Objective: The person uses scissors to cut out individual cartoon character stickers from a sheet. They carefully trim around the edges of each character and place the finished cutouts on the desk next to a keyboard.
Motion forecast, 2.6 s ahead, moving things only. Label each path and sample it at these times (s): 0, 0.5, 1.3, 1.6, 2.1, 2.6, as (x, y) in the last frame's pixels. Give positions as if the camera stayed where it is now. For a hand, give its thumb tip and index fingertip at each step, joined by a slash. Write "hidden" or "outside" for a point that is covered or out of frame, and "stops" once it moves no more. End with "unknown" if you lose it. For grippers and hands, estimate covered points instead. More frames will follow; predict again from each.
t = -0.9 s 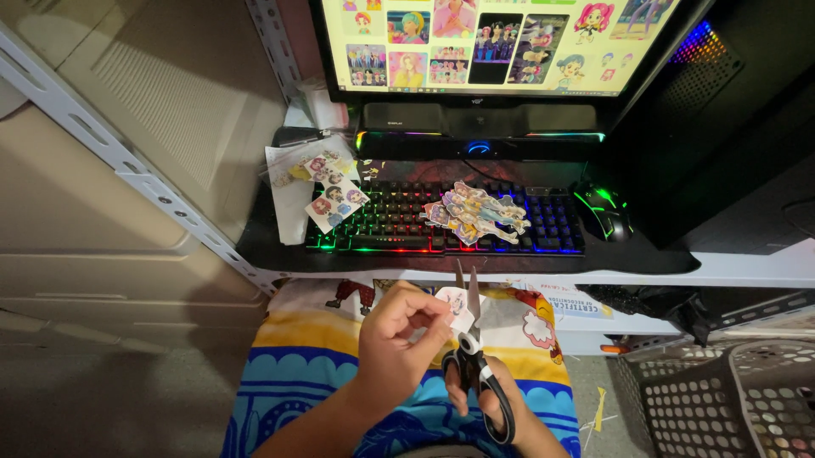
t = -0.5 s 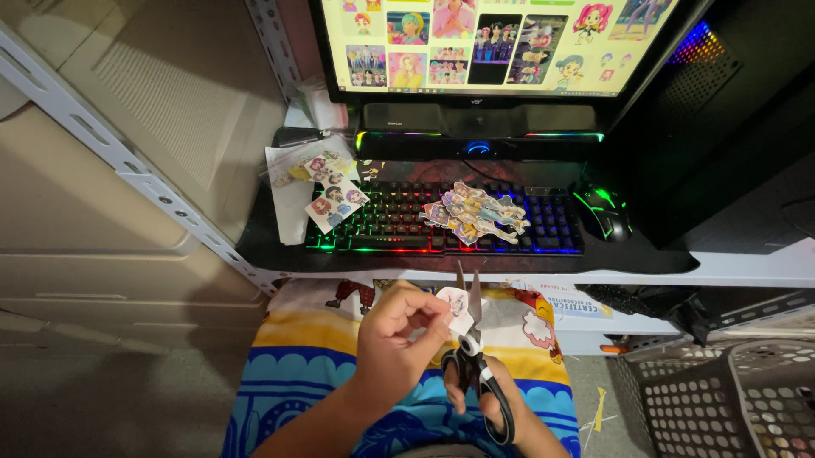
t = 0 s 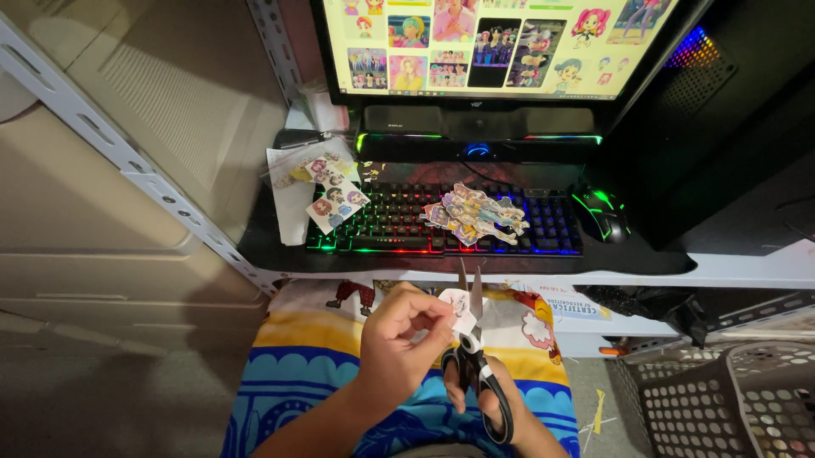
small white cartoon sticker: (457, 308) (458, 309) (453, 306) (451, 304) (450, 295) (447, 287)
left hand: (447, 319)/(448, 318) (454, 322)/(451, 317) (443, 309)/(442, 305) (439, 305)/(438, 301) (458, 312)/(454, 300) (444, 297)/(436, 311)

